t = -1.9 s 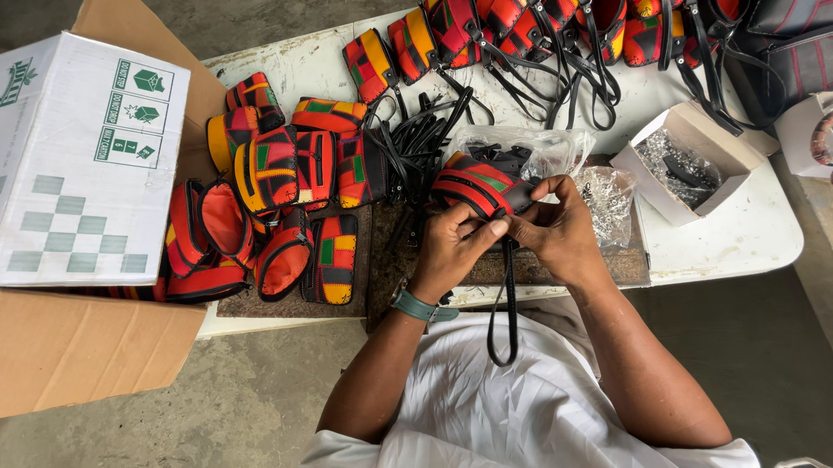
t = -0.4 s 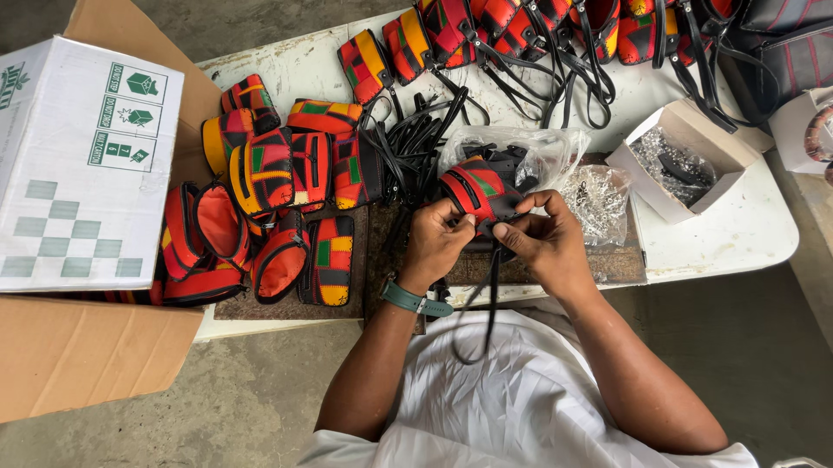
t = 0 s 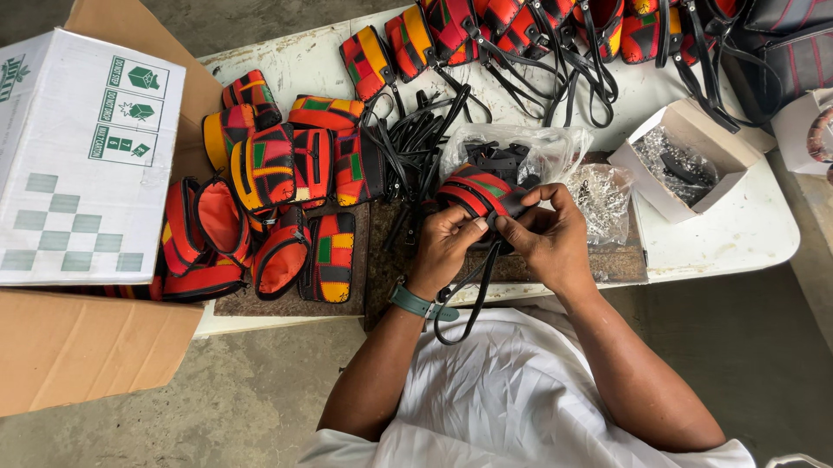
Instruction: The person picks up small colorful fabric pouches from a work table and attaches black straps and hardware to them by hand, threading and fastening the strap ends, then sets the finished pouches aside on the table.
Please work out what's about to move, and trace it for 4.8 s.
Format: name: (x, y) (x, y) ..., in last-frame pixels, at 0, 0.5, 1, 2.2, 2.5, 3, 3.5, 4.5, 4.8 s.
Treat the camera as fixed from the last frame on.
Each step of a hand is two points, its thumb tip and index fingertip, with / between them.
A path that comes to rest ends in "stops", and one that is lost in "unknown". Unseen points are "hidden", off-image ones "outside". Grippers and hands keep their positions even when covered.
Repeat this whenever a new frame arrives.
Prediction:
red patchwork zip pouch: (482, 194) (480, 195) (467, 184) (479, 158) (474, 148) (475, 157) (467, 153) (454, 184) (459, 196)
black wrist strap: (471, 294) (462, 295) (407, 264) (409, 215) (452, 260) (501, 293) (517, 288) (536, 312) (488, 323)
left hand: (483, 222)/(488, 220) (486, 227)/(491, 216) (443, 195)/(455, 178) (453, 154)/(465, 149) (478, 167)/(479, 166) (497, 196)/(489, 198) (501, 214)/(497, 208) (502, 236)/(494, 237) (486, 225)/(483, 222)
right hand: (503, 220)/(527, 203) (499, 224)/(522, 208) (701, 139)/(710, 141) (693, 157)/(699, 148) (629, 166)/(632, 170) (513, 204)/(547, 180) (515, 211)/(552, 167) (515, 225)/(525, 178) (502, 234)/(508, 195)

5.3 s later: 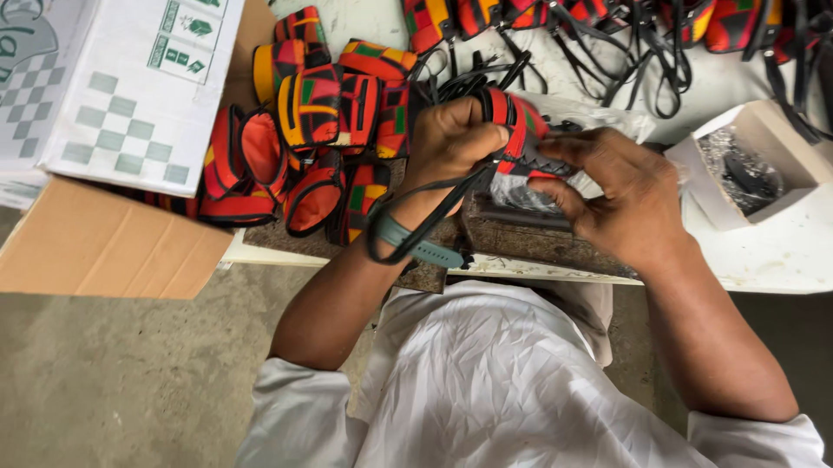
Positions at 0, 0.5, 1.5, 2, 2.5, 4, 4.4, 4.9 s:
red patchwork zip pouch: (517, 133) (510, 149) (498, 161) (484, 169) (472, 175) (501, 123) (508, 134) (497, 149)
black wrist strap: (423, 214) (420, 245) (448, 306) (460, 304) (497, 252) (609, 245) (562, 266) (527, 273)
left hand: (501, 136)/(497, 145) (498, 157)/(523, 146) (473, 166)/(487, 146) (459, 173)/(468, 174) (474, 196)/(479, 184) (533, 191)/(528, 162) (522, 183)/(521, 172) (513, 186)/(499, 197)
right hand: (536, 187)/(548, 152) (548, 219)/(532, 181) (510, 296)/(517, 286) (510, 269)/(508, 265) (556, 205)/(553, 182) (539, 192)/(547, 173) (544, 194)/(546, 177) (533, 199)/(535, 184)

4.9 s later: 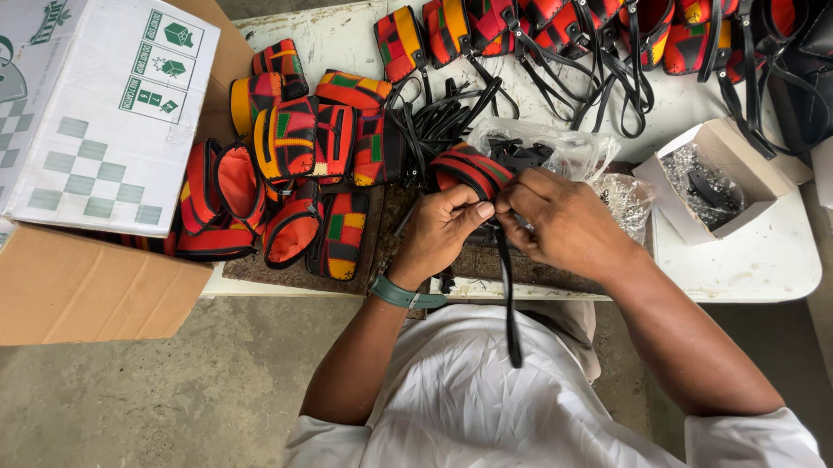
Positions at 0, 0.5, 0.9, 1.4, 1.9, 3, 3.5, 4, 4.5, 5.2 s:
red patchwork zip pouch: (472, 173) (473, 187) (478, 194) (472, 185) (471, 184) (470, 180) (470, 184) (473, 207) (477, 218) (446, 328)
black wrist strap: (509, 294) (504, 301) (490, 271) (505, 295) (484, 296) (514, 301) (509, 301) (518, 321) (451, 310) (390, 322)
left hand: (490, 208)/(478, 219) (486, 218)/(477, 229) (477, 204)/(483, 212) (482, 214)/(482, 214) (480, 216)/(478, 215) (495, 226)/(489, 220) (493, 230)/(488, 224) (481, 234)/(492, 229) (465, 217)/(477, 205) (452, 313)/(454, 317)
right hand: (510, 221)/(511, 207) (503, 224)/(505, 212) (520, 222)/(522, 215) (504, 208)/(511, 202) (497, 231)/(504, 219) (505, 229)/(510, 221) (506, 227)/(523, 194) (492, 237)/(506, 204) (491, 263)/(491, 224) (476, 371)/(437, 355)

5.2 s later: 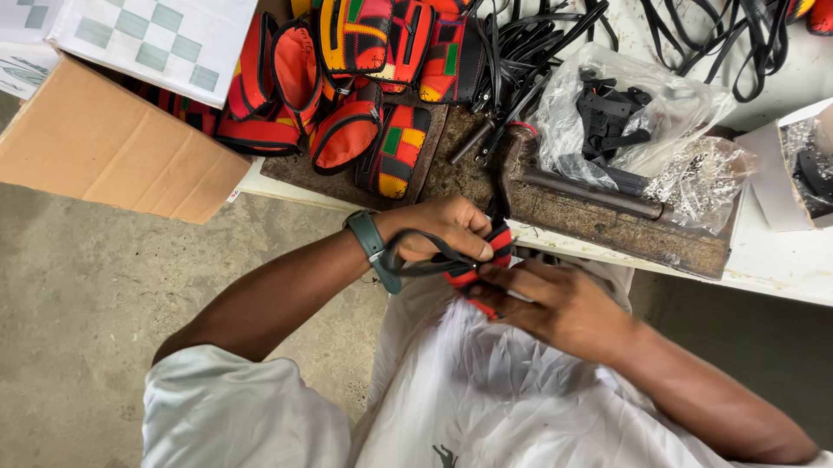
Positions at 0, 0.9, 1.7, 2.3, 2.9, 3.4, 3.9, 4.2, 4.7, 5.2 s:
red patchwork zip pouch: (484, 270) (443, 246) (447, 267) (450, 250) (445, 252) (440, 247) (421, 235) (449, 251) (454, 253) (463, 247)
black wrist strap: (427, 254) (490, 225) (487, 318) (471, 226) (443, 230) (506, 216) (459, 233) (430, 243) (383, 260) (377, 259)
metal rivet punch: (471, 140) (471, 140) (471, 140) (471, 140) (471, 140) (475, 127) (541, 193) (440, 196) (432, 223) (447, 228)
left hand: (492, 257)/(491, 261) (462, 214)/(456, 201) (466, 243)/(457, 233) (466, 232)/(463, 217) (451, 234)/(453, 173) (470, 141)/(457, 131) (544, 199)/(551, 190) (453, 207)/(447, 195) (450, 232)/(443, 220) (456, 232)/(449, 222)
right hand: (507, 318)/(474, 294) (472, 270)/(466, 241) (476, 277)/(471, 254) (479, 237)/(487, 220) (486, 267)/(462, 234) (498, 263)/(462, 230) (513, 267)/(496, 253) (501, 265)/(466, 232) (499, 264)/(464, 235) (557, 183)/(563, 164)

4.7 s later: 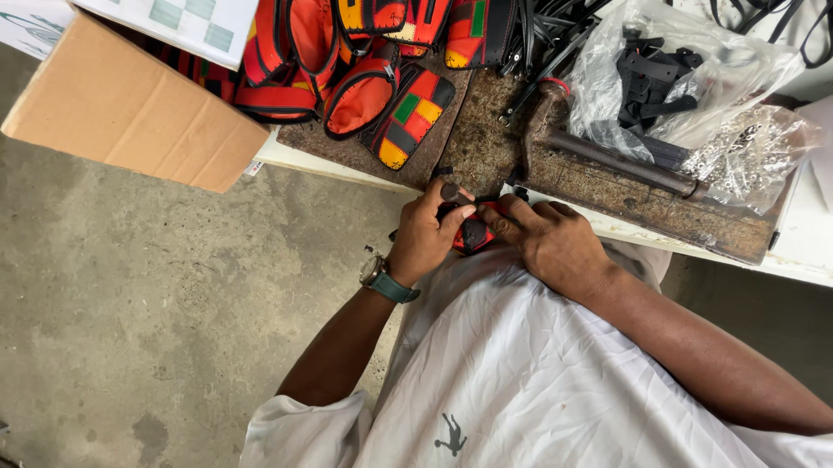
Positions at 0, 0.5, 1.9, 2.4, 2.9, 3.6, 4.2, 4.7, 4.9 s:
red patchwork zip pouch: (474, 229) (483, 223) (479, 222) (479, 222) (478, 223) (460, 223) (577, 159) (596, 155) (599, 128)
black wrist strap: (401, 234) (395, 233) (389, 230) (387, 230) (391, 232) (497, 207) (656, 169) (752, 92) (756, 97)
metal rivet punch: (452, 195) (467, 197) (456, 193) (470, 199) (458, 196) (444, 183) (485, 96) hidden hidden
metal hammer: (605, 159) (609, 153) (562, 160) (684, 83) (606, 160) (694, 194) stops
left hand: (469, 207)/(463, 195) (476, 207)/(469, 197) (472, 207)/(470, 198) (473, 206)/(470, 197) (470, 205)/(465, 197) (459, 185)/(451, 182) (475, 99)/(464, 88) (553, 114)/(572, 106) (583, 118)/(601, 102)
right hand: (520, 241)/(484, 210) (586, 157)/(594, 137) (572, 170)/(574, 144) (692, 104)/(703, 53) (598, 177)/(602, 165) (462, 247)/(471, 180) (578, 204)/(648, 123) (593, 193)/(652, 88) (615, 164)/(645, 94)

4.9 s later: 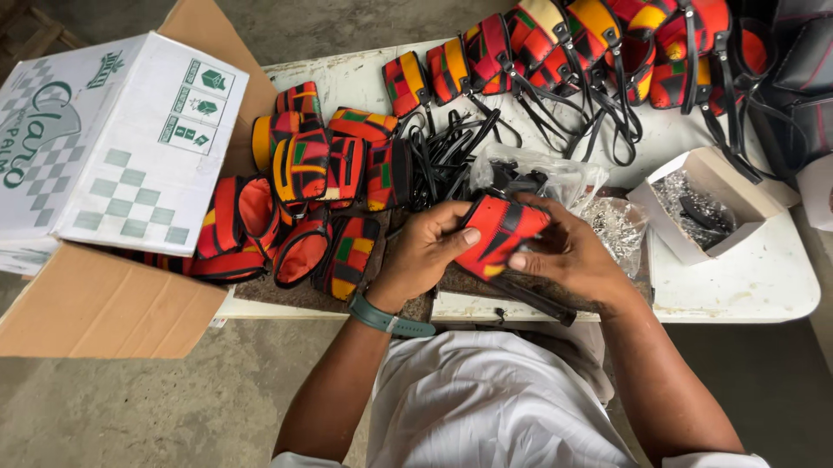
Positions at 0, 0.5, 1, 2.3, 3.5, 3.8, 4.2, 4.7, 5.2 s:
red patchwork zip pouch: (497, 235) (488, 230) (520, 219) (525, 196) (452, 250) (468, 241) (489, 230) (499, 240) (501, 261)
black wrist strap: (589, 197) (598, 205) (608, 213) (544, 270) (455, 295) (471, 288) (491, 277) (503, 288) (547, 272)
left hand: (479, 232)/(490, 218) (472, 235)/(477, 222) (518, 277)/(531, 265) (503, 229)/(532, 209) (456, 242)/(449, 226) (465, 243)/(461, 222) (493, 232)/(488, 209) (496, 244)/(492, 221) (505, 226)/(503, 211)
right hand: (520, 259)/(525, 204) (507, 274)/(519, 216) (519, 264)/(543, 195) (570, 202)/(550, 189) (604, 228)/(602, 211) (574, 227)/(576, 213) (527, 237)/(530, 216) (532, 251)/(546, 223) (544, 242)/(542, 206)

